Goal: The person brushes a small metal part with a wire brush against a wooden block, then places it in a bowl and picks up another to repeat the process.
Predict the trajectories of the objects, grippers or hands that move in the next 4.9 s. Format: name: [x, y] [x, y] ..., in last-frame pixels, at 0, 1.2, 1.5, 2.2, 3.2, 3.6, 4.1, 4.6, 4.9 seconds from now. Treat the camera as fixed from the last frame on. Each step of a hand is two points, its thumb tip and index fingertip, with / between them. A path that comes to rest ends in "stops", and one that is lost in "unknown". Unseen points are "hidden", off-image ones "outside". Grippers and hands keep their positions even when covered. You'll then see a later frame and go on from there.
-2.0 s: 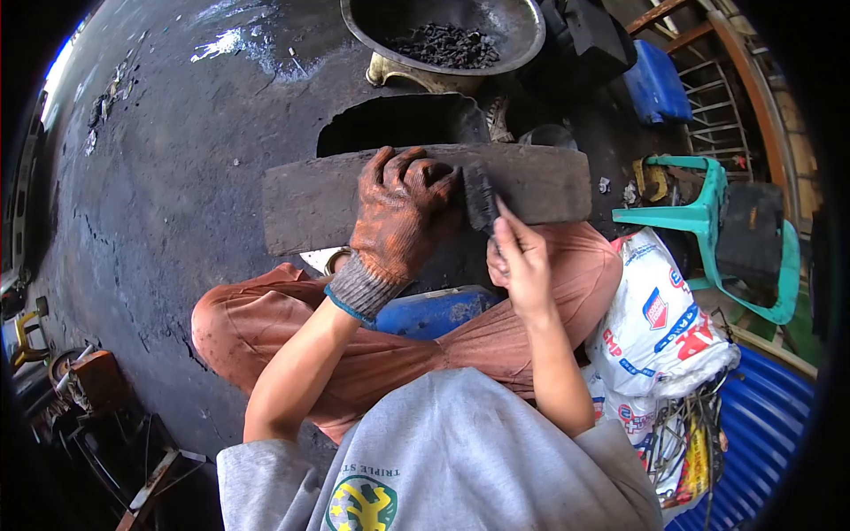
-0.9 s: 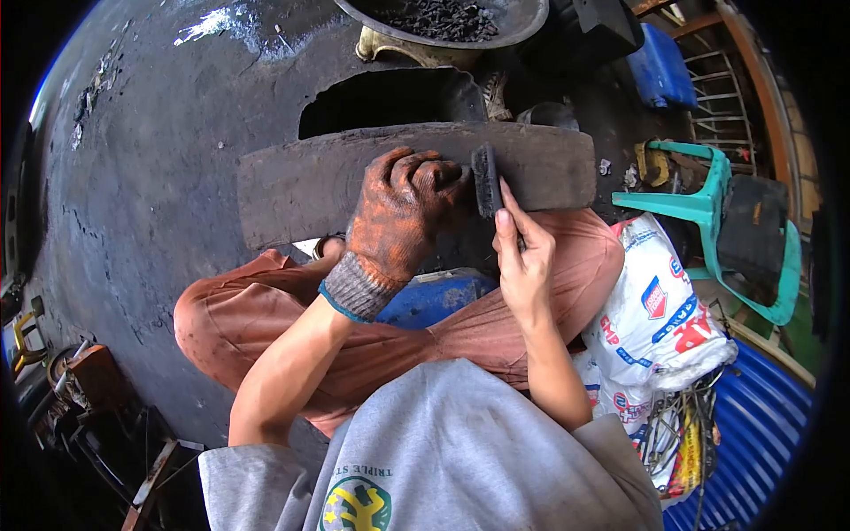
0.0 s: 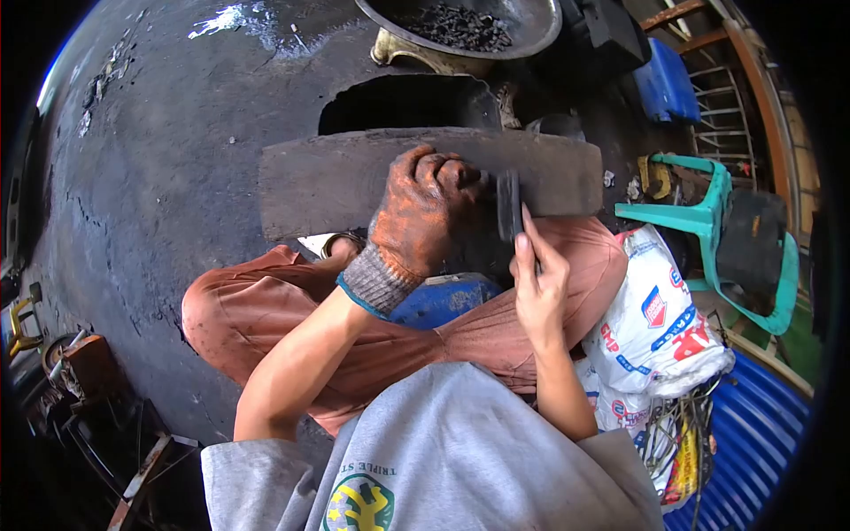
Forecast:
black wire brush: [510, 210] [499, 231] [508, 212] [502, 205] [505, 188] [516, 219] [487, 215] [490, 195] [496, 236]
small metal bolt: [478, 178] [476, 181] [476, 179] [470, 181] hidden hidden hidden [466, 190] [471, 192]
left hand: [457, 204]/[472, 170] [456, 196]/[471, 166] [463, 214]/[482, 178] [459, 211]/[472, 184] [469, 217]/[483, 181] [468, 214]/[476, 183] [457, 210]/[458, 170] [453, 222]/[469, 192] [463, 219]/[476, 192]
right hand: [516, 234]/[516, 204] [503, 261]/[505, 232] [515, 240]/[516, 211] [508, 234]/[512, 203] [517, 206]/[506, 180] [523, 247]/[521, 217] [497, 243]/[495, 214] [499, 224]/[499, 193] [506, 263]/[510, 229]

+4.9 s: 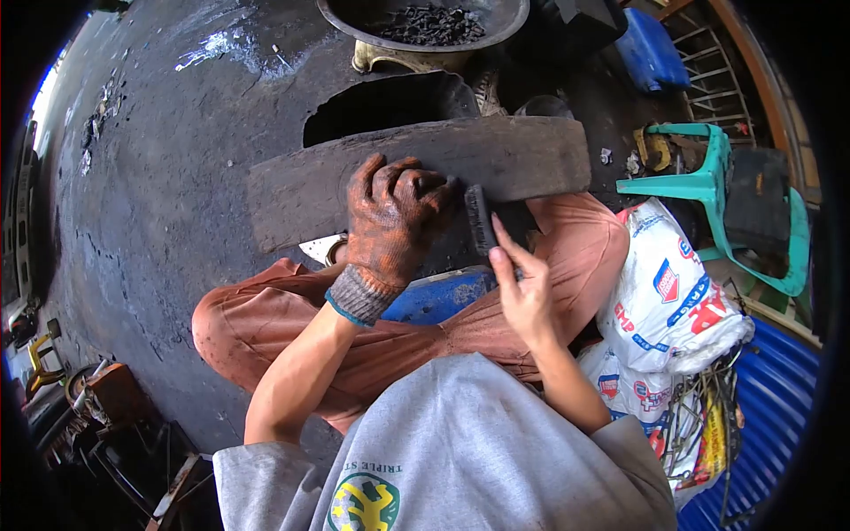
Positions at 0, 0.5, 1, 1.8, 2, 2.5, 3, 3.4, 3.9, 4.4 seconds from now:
black wire brush: [481, 223] [466, 178] [465, 175] [482, 211] [469, 195] [478, 194] [468, 208] [499, 201] [507, 185] [450, 166]
small metal bolt: [449, 183] [446, 178] [443, 172] [446, 175] [442, 178] [445, 179] [438, 182] [461, 195] [448, 203] [426, 202]
left hand: [445, 211]/[453, 182] [443, 207]/[446, 179] [439, 208]/[447, 179] [439, 205]/[448, 178] [430, 206]/[442, 180] [436, 211]/[447, 182] [432, 212]/[445, 182] [447, 213]/[451, 170] [418, 220]/[431, 197] [417, 231]/[416, 202]
right hand: [493, 249]/[494, 215] [478, 202]/[477, 175] [477, 201]/[477, 172] [494, 235]/[496, 202] [478, 217]/[480, 186] [488, 222]/[489, 191] [476, 236]/[480, 203] [506, 227]/[506, 202] [513, 220]/[523, 183] [459, 188]/[484, 170]

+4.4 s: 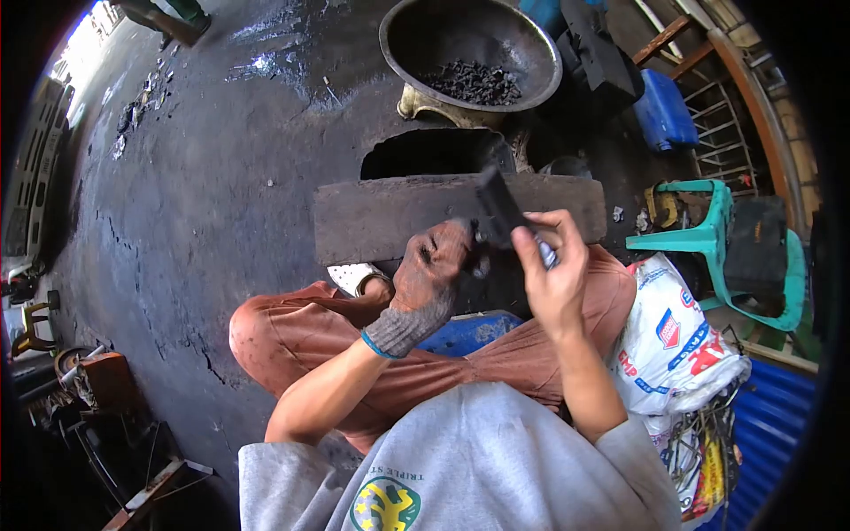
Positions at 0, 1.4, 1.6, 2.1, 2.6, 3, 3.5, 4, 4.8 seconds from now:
black wire brush: [505, 212] [502, 201] [497, 204] [497, 195] [533, 168] [614, 189] [614, 201] [600, 201] [593, 202]
small metal bolt: [475, 242] [467, 224] [467, 234] [468, 222] [458, 234] hidden hidden hidden hidden
left hand: [465, 265]/[467, 240] [460, 234]/[478, 226] [472, 241]/[479, 226] [464, 234]/[475, 224] [477, 254]/[473, 231] [455, 148]/[438, 139] [459, 73]/[451, 52] [482, 83]/[451, 84] [457, 99]/[440, 95]
right hand: [512, 231]/[529, 218] [508, 248]/[521, 201] [504, 248]/[513, 199] [505, 240]/[521, 188] [537, 203]/[549, 169] [612, 213]/[619, 194] [618, 215]/[619, 206] [606, 216]/[604, 207] [599, 220]/[599, 206]

